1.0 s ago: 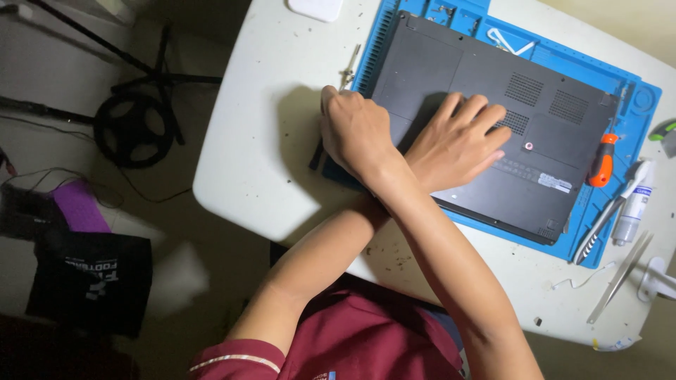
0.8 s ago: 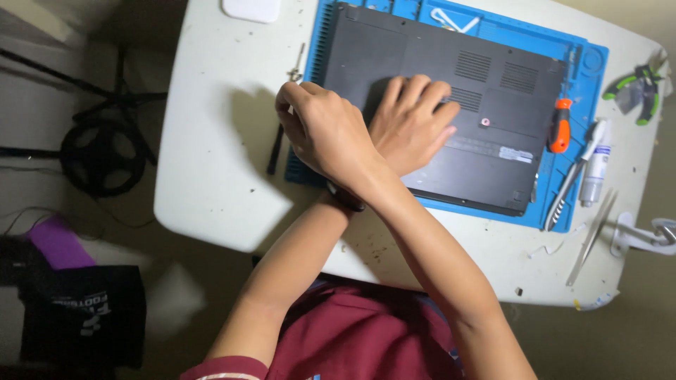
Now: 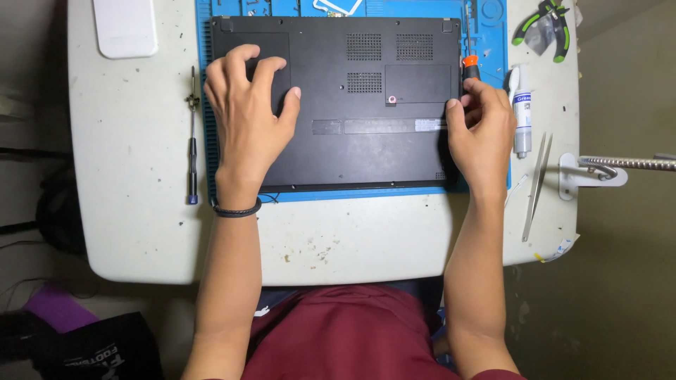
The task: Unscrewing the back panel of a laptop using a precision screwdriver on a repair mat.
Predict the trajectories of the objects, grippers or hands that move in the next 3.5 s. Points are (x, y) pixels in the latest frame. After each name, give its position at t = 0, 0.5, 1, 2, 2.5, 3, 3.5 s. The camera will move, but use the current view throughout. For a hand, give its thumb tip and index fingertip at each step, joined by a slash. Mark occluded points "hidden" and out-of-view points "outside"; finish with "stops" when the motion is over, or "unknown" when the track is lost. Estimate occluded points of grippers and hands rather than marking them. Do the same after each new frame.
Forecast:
thin metal pry tool: (461, 134) (461, 134) (461, 134) (461, 134) (466, 111) (474, 108) (463, 95)
left hand: (295, 93)/(283, 68) (366, 192)/(374, 111) (363, 167)/(364, 111) (329, 111)/(328, 94) (326, 109)/(326, 94) (306, 99)/(303, 83) (272, 96)/(261, 73)
right hand: (457, 102)/(463, 84) (451, 104)/(460, 83) (454, 106)/(461, 86) (512, 120)/(504, 112) (473, 120)/(475, 125) (489, 125)/(491, 131) (479, 118)/(473, 124)

